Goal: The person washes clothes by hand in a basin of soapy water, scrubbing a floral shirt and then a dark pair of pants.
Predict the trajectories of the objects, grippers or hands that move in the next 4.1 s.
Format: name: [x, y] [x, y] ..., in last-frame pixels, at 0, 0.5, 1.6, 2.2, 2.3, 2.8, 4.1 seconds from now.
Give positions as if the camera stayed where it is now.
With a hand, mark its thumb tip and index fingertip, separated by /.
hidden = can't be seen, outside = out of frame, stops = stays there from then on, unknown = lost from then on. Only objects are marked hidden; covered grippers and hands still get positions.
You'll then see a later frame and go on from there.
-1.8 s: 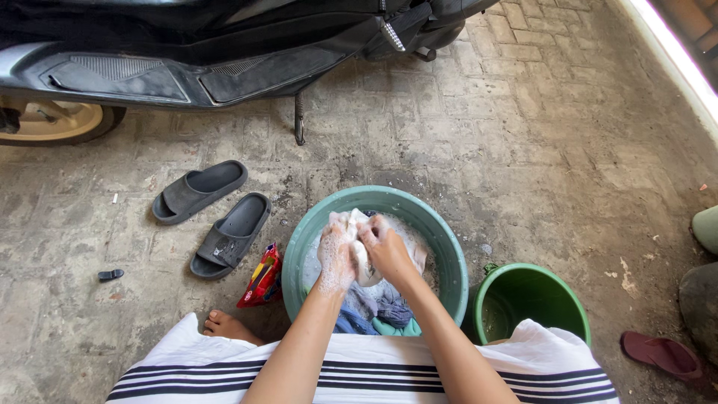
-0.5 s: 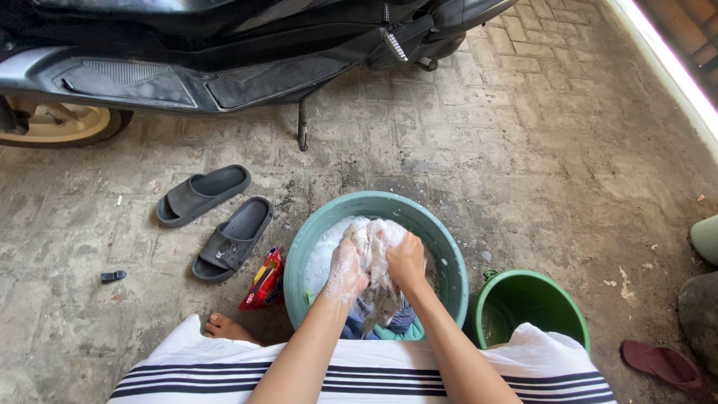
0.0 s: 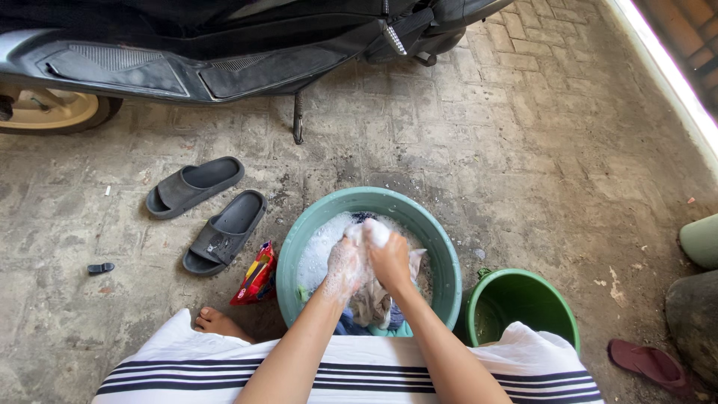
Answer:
cream floral shirt: [371, 275] [376, 240] [362, 244] [372, 246] [379, 247] [381, 228] [376, 269]
left hand: [356, 231]/[366, 233] [345, 202]/[356, 202] [340, 225]/[361, 225] [361, 224]/[366, 227] [370, 221]/[370, 226] [384, 229]/[387, 214] [359, 215]/[374, 216]
right hand: [367, 229]/[373, 247] [390, 216]/[387, 187] [355, 240]/[364, 233] [382, 226]/[385, 235] [394, 224]/[401, 219] [388, 226]/[384, 205] [382, 226]/[383, 237]

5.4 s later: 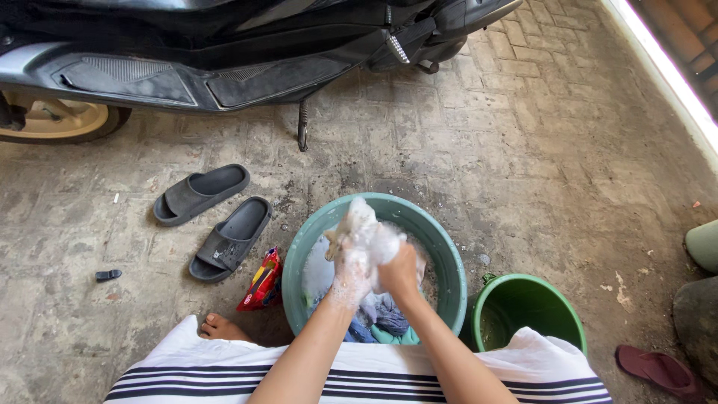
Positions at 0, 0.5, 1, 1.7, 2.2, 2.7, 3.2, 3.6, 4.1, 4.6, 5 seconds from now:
cream floral shirt: [363, 238] [373, 246] [386, 246] [370, 238] [382, 262] [409, 244] [366, 240] [378, 245] [380, 246] [403, 245] [417, 239]
left hand: [348, 222]/[362, 224] [379, 236]/[363, 227] [349, 212]/[386, 224] [351, 219]/[370, 220] [365, 219]/[381, 218] [384, 224]/[410, 228] [337, 229]/[366, 227] [357, 229]/[365, 229] [363, 213]/[370, 211] [383, 218]/[406, 233] [404, 235]/[414, 238]
right hand: [376, 251]/[375, 243] [386, 244]/[388, 237] [383, 228]/[387, 210] [360, 243]/[369, 241] [391, 228]/[393, 226] [411, 212]/[408, 212] [358, 243]/[363, 243] [372, 245]/[372, 235] [372, 242]/[372, 225] [419, 207]/[415, 212] [438, 210]/[398, 216]

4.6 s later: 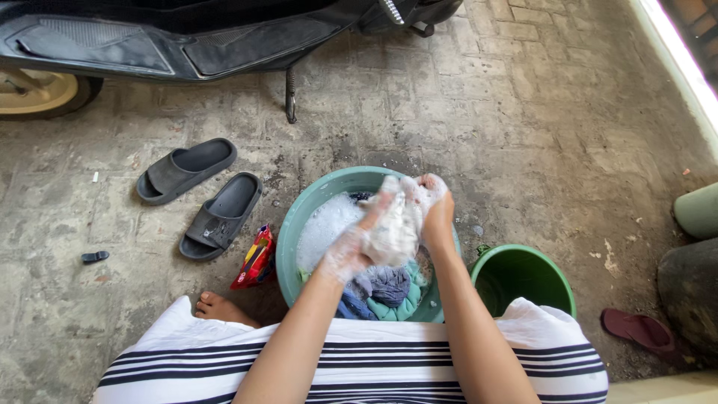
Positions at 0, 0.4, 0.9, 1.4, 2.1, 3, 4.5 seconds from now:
cream floral shirt: [396, 222] [409, 216] [408, 224] [391, 229] [423, 219] [437, 218] [463, 283]
dark grey pants: [388, 284] [388, 284] [388, 284] [388, 284] [388, 284] [388, 284] [364, 287]
left hand: [374, 195]/[399, 210] [397, 212]/[408, 214] [418, 246]/[422, 240] [407, 254]/[402, 245] [410, 246]/[424, 251] [430, 241]/[419, 213] [353, 253]/[351, 245]
right hand: [412, 182]/[408, 188] [432, 184]/[390, 192] [407, 190]/[398, 184] [384, 214]/[395, 200] [411, 172]/[402, 170] [463, 170]/[455, 180] [370, 285]/[369, 271]

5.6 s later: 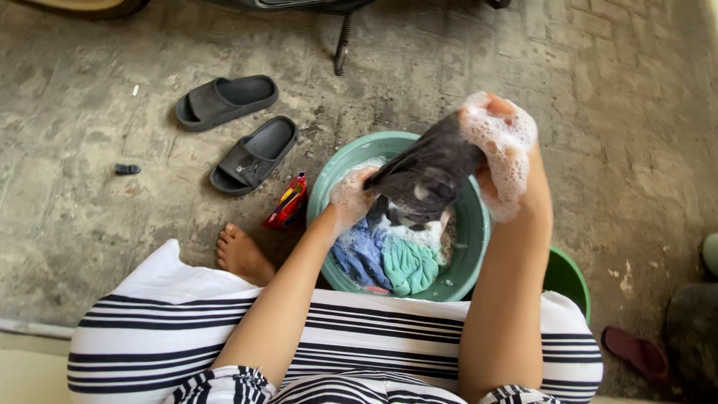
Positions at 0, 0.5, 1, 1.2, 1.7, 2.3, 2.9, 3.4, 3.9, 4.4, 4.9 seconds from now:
dark grey pants: [421, 180] [420, 176] [425, 211] [417, 210] [392, 201] [404, 211] [410, 208] [412, 212] [403, 193] [422, 189] [375, 195]
left hand: [376, 191]/[379, 171] [375, 180]/[377, 176] [397, 220]/[403, 198] [386, 199]/[385, 192] [393, 195]/[393, 175] [398, 207]/[402, 213] [393, 204]/[394, 203] [400, 172]/[395, 172] [384, 162]/[383, 148] [380, 164]/[369, 152] [433, 196]/[425, 188]
right hand: [466, 117]/[466, 117] [460, 129]/[460, 136] [443, 143]/[438, 151] [423, 172]/[428, 153] [408, 190]/[410, 173] [430, 187]/[430, 161] [445, 179]/[434, 153] [409, 193]/[413, 175] [431, 187]/[428, 178] [456, 159]/[464, 146] [376, 188]/[367, 185]

